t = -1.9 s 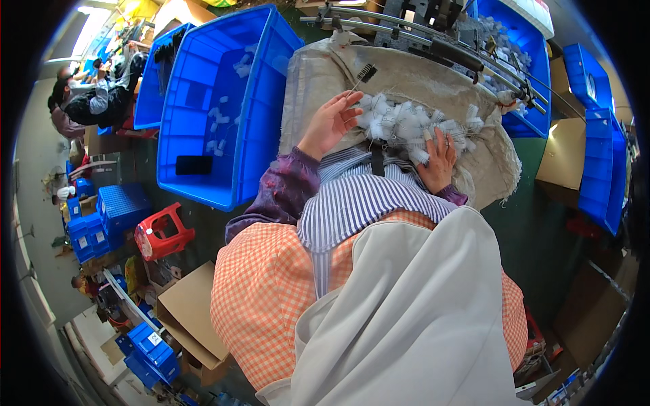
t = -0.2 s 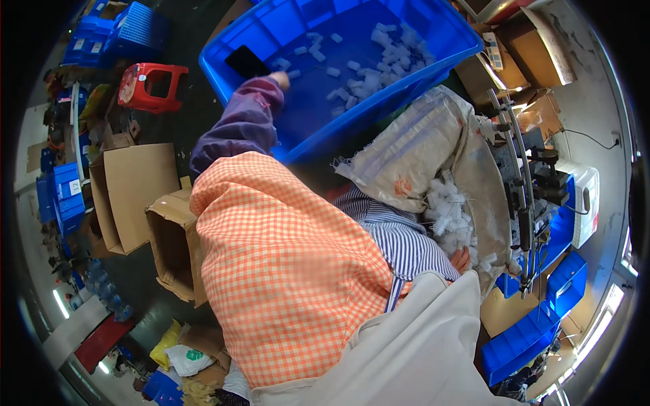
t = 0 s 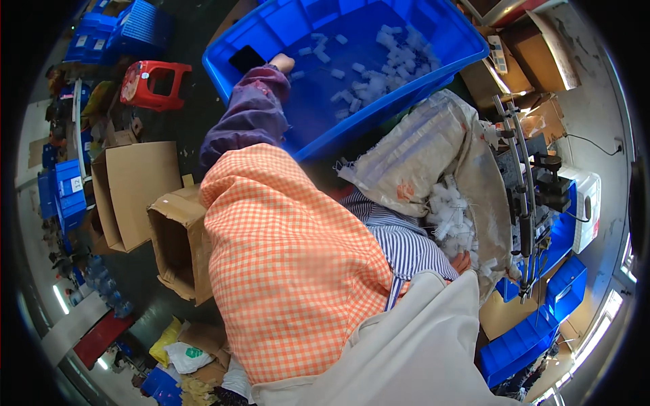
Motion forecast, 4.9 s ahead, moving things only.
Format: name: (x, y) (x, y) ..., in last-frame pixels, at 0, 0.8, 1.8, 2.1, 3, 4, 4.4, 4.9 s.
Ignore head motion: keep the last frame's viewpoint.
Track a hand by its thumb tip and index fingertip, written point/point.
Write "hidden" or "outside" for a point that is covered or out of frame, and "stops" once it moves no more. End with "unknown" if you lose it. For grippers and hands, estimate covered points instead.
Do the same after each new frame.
beige woven sack: (467, 181) (467, 181) (467, 181) (467, 181) (463, 182) (441, 180) (445, 196) (448, 207)
small batch of white brushes: (386, 69) (389, 57) (391, 54) (394, 48) (384, 38) stops
left hand: (296, 60)/(289, 64) (322, 41)/(303, 37) (353, 62)/(344, 72) (380, 29)/(369, 29) (413, 242)/(415, 241) (415, 267)/(417, 262) (424, 292)/(423, 283) (431, 305)/(427, 295)
right hand: (436, 263)/(458, 252) (439, 258)/(460, 252) (432, 259)/(455, 252) (434, 257)/(456, 250) (455, 237)/(471, 231) (467, 241)/(482, 230) (481, 239)/(496, 226) (483, 236)/(494, 221)

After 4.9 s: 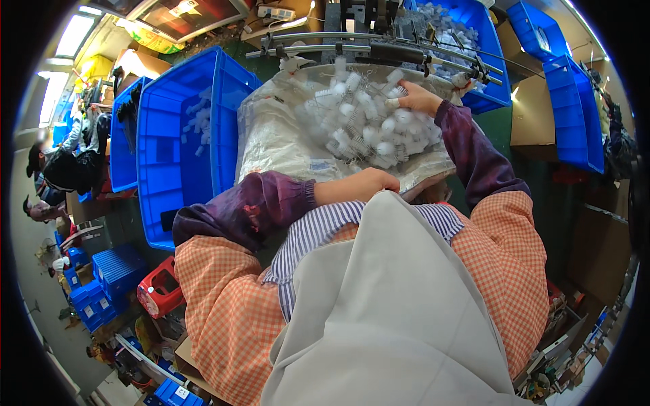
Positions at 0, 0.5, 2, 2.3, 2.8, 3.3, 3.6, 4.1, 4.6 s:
beige woven sack: (315, 137) (310, 147) (306, 72) stops
tangled bunch of white wire brushes: (368, 120) (370, 118) (375, 109) (377, 105) (389, 112) (389, 104) stops
small white wire-stem brush: hidden (388, 80) (420, 31) (408, 28) stops
left hand: (399, 202)/(389, 200) (345, 100)/(338, 97) (389, 156)/(406, 148) (380, 137)/(397, 130) (384, 113)/(397, 103) (385, 98)/(388, 82) (377, 85)/(373, 74) (368, 85)/(373, 79) (363, 79)/(369, 73)
right hand: (388, 105)/(388, 86) (383, 108)/(381, 90) (415, 34)/(419, 25) (409, 31)/(405, 22) (410, 25)/(411, 20) (409, 27)/(408, 23) (407, 27)/(405, 23) (405, 24)/(403, 20) (415, 30)/(421, 27)

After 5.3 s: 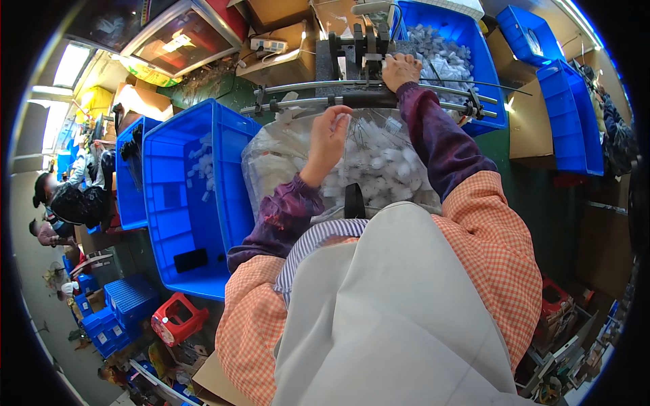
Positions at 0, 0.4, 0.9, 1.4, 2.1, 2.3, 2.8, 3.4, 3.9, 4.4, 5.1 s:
small white wire-stem brush: (342, 118) (350, 109) (379, 89) (395, 58) (394, 58) (395, 59) (376, 61) hidden hidden hidden hidden
small white wire-stem brush: hidden hidden hidden hidden hidden hidden hidden hidden (394, 94) (387, 75) (391, 59)
left hand: (346, 118)/(349, 115) (342, 102)/(343, 99) (365, 104)/(358, 100) (353, 136)/(347, 128) (360, 145)/(356, 128) (353, 193)/(362, 175) (341, 189)/(351, 183) (340, 188)/(348, 180) (340, 180)/(348, 174) (354, 156)/(356, 138) (347, 146)/(351, 139)
right hand: (385, 65)/(389, 60) (420, 59)/(419, 55) (383, 95)/(375, 87) (400, 62)/(398, 58) (399, 60)/(400, 58) (405, 65)/(409, 60) (379, 65)/(382, 60) (419, 59)/(417, 55) (392, 94)/(385, 80) (391, 80)/(388, 72) (396, 61)/(395, 58)

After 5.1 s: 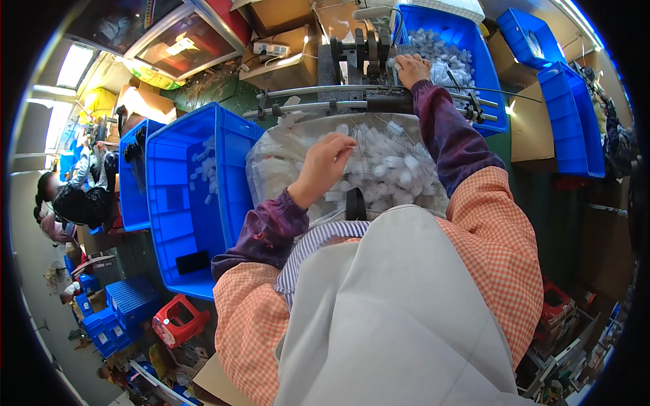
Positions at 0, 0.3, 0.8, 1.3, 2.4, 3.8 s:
small white wire-stem brush: (392, 63) (392, 63) (392, 62) (377, 66) hidden hidden
small white wire-stem brush: (342, 130) (342, 130) (341, 132) (349, 133) (403, 65) (395, 63)
left hand: (349, 151)/(353, 144) (348, 152)/(350, 142) (337, 142)/(335, 132) (345, 136)/(342, 130) (410, 185)/(424, 167) (366, 151)/(368, 144)
right hand: (397, 65)/(396, 62) (395, 65)/(394, 61) (401, 70)/(406, 65) (381, 69)/(386, 65) (405, 67)/(404, 62) (402, 70)/(408, 66)

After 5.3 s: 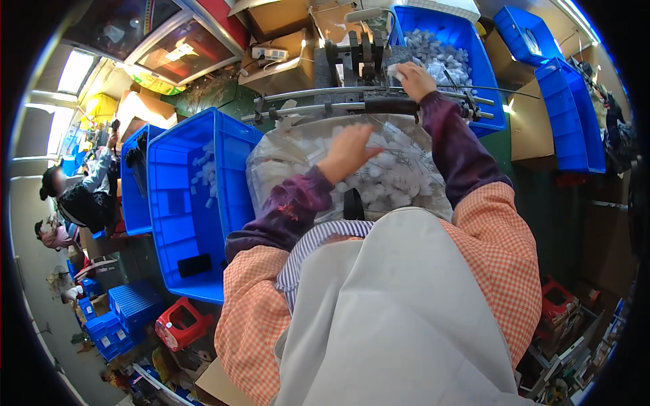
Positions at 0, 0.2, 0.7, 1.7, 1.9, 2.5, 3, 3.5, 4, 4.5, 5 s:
small white wire-stem brush: (395, 71) (390, 63) (389, 63) (380, 65) hidden hidden hidden hidden hidden hidden hidden
small white wire-stem brush: hidden hidden hidden (364, 134) (374, 128) (398, 76) (388, 64) (389, 64) (367, 65) hidden hidden
small white wire-stem brush: hidden hidden hidden hidden hidden hidden hidden hidden (365, 126) (372, 121) (386, 100)
left hand: (377, 146)/(374, 128) (372, 164)/(372, 151) (375, 152)/(371, 144) (368, 141)/(369, 130) (375, 134)/(376, 121) (400, 135)/(394, 114) (391, 156)/(395, 146) (363, 144)/(374, 134) (361, 140)/(370, 128) (366, 129)/(373, 120) (387, 115)/(385, 96)
right hand: (394, 78)/(389, 73) (396, 66)/(394, 64) (395, 65)/(394, 61) (390, 70)/(393, 68) (412, 66)/(412, 63) (398, 80)/(394, 75) (391, 65)/(393, 62) (400, 66)/(402, 63) (375, 70)/(379, 67) (410, 66)/(411, 62) (393, 99)/(384, 92)

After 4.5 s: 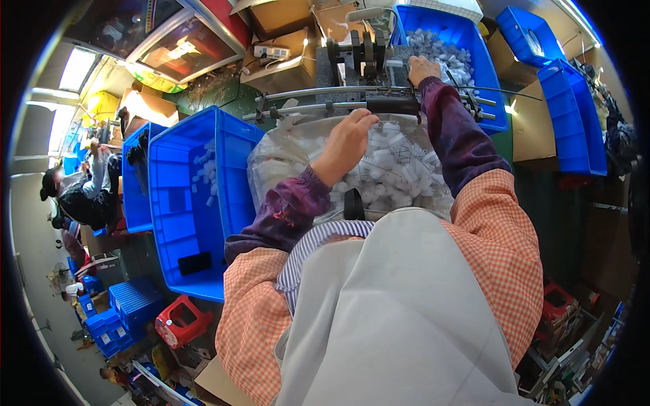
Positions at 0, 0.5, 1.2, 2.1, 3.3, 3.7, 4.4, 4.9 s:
small white wire-stem brush: (374, 121) (388, 100) (389, 63) (372, 64) hidden hidden hidden hidden
small white wire-stem brush: hidden hidden hidden (375, 120) (394, 63) (390, 63) (391, 64) (370, 64)
left hand: (367, 128)/(374, 120) (389, 115)/(386, 96) (386, 145)/(391, 137) (377, 127)/(376, 116) (387, 168)/(388, 152) (384, 156)/(385, 147) (373, 144)/(377, 132) (376, 141)/(379, 131)
right hand: (413, 66)/(413, 62) (395, 99)/(386, 92) (394, 65)/(394, 61) (380, 69)/(385, 65) (399, 65)/(396, 62) (394, 64)/(393, 60) (401, 68)/(405, 64) (379, 69)/(382, 65)

